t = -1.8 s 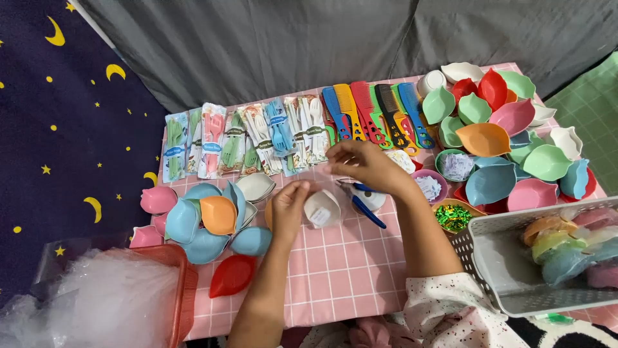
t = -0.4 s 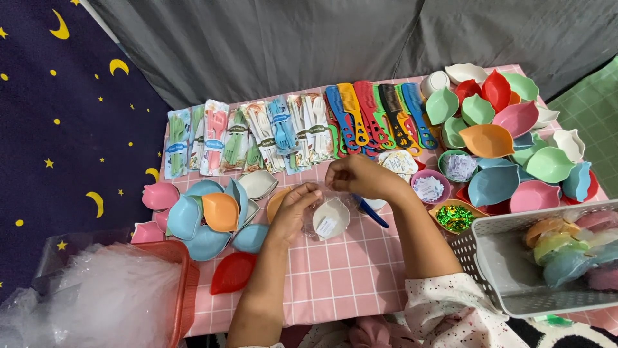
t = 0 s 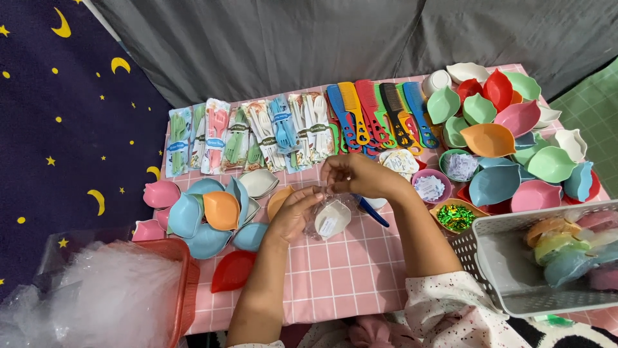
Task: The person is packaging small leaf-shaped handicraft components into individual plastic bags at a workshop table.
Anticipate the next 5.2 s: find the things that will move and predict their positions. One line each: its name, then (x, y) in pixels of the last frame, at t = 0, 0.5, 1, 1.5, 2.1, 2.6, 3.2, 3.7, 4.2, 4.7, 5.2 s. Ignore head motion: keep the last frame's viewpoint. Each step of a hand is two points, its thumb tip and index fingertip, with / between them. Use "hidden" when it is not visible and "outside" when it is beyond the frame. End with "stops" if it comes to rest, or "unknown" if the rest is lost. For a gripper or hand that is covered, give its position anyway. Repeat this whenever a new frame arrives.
white leaf-shaped dish in a clear plastic bag: (332, 217) (333, 215) (328, 212) (330, 215) (333, 220) (331, 217) (332, 224) (330, 219) (321, 208) (324, 210) (334, 208)
left hand: (323, 194)/(327, 193) (335, 197)/(335, 191) (317, 188)/(326, 184) (321, 191)/(327, 189) (326, 194)/(329, 191) (319, 190)/(319, 186) (325, 200)/(327, 197) (331, 198)/(331, 190) (314, 190)/(316, 187) (312, 191)/(312, 190) (319, 192)/(317, 186)

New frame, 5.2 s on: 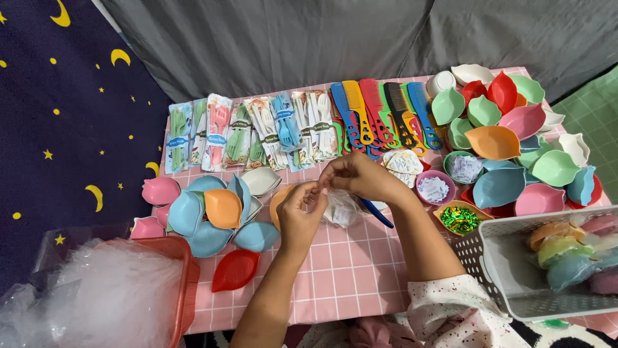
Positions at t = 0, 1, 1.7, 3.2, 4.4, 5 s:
white leaf-shaped dish in a clear plastic bag: (339, 208) (330, 209) (327, 210) (325, 207) (319, 210) (317, 219)
left hand: (323, 191)/(321, 185) (311, 188)/(311, 188) (313, 185)/(313, 183) (319, 186)/(331, 180) (320, 193)/(324, 193) (319, 193)/(325, 194)
right hand: (325, 186)/(320, 189) (324, 191)/(322, 192) (322, 188)/(318, 191) (319, 178)/(324, 181) (322, 187)/(324, 189) (355, 204)/(363, 177)

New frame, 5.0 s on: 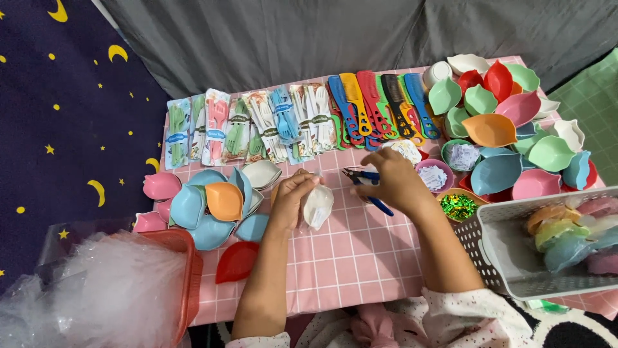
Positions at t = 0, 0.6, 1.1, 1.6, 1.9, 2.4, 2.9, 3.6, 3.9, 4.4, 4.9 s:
white leaf-shaped dish in a clear plastic bag: (318, 206) (329, 212) (338, 222) (324, 217) (337, 220) (334, 220) (332, 221) (331, 223) (327, 219) (331, 221) (325, 221)
blue-handled cutting pliers: (366, 186) (375, 180) (384, 170) (389, 183) (384, 205) (380, 208) (379, 205) (372, 200) stops
left hand: (319, 180)/(325, 182) (333, 179)/(336, 178) (350, 193)/(354, 198) (334, 186)/(337, 188) (347, 191)/(349, 192) (346, 189)/(346, 193) (344, 192)/(344, 196) (346, 194)/(346, 197) (340, 190)/(342, 192) (346, 191)/(346, 195) (340, 193)/(343, 196)
right hand: (355, 191)/(362, 164) (369, 207)/(383, 176) (373, 188)/(386, 163) (389, 203)/(386, 178) (386, 218)/(382, 222) (379, 215)/(380, 226) (375, 210)/(382, 222) (372, 209)/(382, 222) (371, 209)/(381, 220) (372, 213)/(379, 220) (374, 213)/(380, 220)

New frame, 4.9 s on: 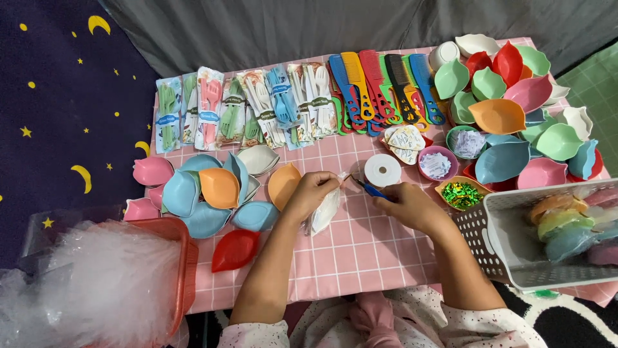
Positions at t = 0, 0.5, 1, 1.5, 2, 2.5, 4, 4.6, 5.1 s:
white leaf-shaped dish in a clear plastic bag: (324, 210) (321, 210) (320, 211) (319, 210) (313, 204) (322, 197) (327, 195) (340, 186) (335, 183)
blue-handled cutting pliers: (371, 190) (369, 189) (369, 193) (364, 199) (366, 197) (368, 196) (396, 161) stops
gold twist tie: (343, 181) (342, 182) (341, 184) (340, 183) (332, 175) (329, 162) (337, 162) (325, 167) (327, 160)
left hand: (340, 181)/(344, 184) (340, 185)/(344, 190) (339, 186)/(342, 190) (337, 184)/(341, 188) (329, 179)/(332, 182) (325, 165)/(330, 168) (331, 165)/(332, 167) (324, 165)/(328, 165) (326, 158)/(332, 160)
right hand: (375, 203)/(380, 209) (372, 199)/(379, 206) (368, 203)/(373, 202) (358, 208)/(366, 210) (361, 209)/(376, 199) (360, 207)/(380, 183) (347, 160)/(343, 157) (330, 174)/(330, 171) (333, 164)/(331, 162)

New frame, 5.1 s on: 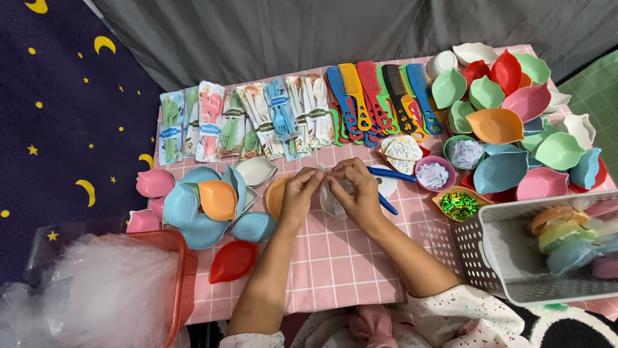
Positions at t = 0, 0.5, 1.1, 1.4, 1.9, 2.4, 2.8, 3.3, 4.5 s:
gold twist tie: (324, 174) (326, 174) (324, 174) (325, 175) (326, 177) (327, 175) (327, 177) (326, 176) (337, 177)
left hand: (324, 172)/(330, 174) (324, 173)/(328, 177) (318, 172)/(323, 170) (322, 173)/(328, 170) (319, 179)/(314, 171) (324, 177)/(322, 174) (325, 178)/(325, 170) (325, 176)/(326, 171) (337, 184)/(338, 176)

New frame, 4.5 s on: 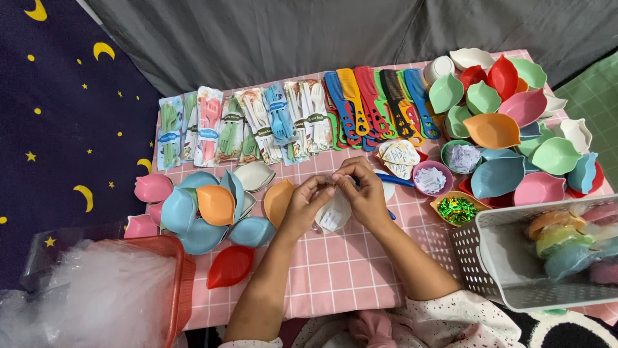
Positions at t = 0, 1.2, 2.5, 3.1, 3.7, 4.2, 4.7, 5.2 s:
gold twist tie: (334, 182) (319, 187) (327, 183) (326, 181) (327, 185) (323, 186) stops
left hand: (334, 189)/(335, 182) (319, 180)/(318, 186) (329, 188)/(323, 175) (322, 182)/(315, 170) (327, 187)/(322, 171) (325, 190)/(324, 167) (317, 180)/(318, 178) (317, 182)/(318, 183)
right hand: (334, 177)/(335, 177) (316, 193)/(323, 189) (326, 180)/(325, 182) (332, 179)/(332, 172) (328, 183)/(329, 175) (327, 187)/(322, 183) (325, 189)/(322, 186) (319, 190)/(327, 188)

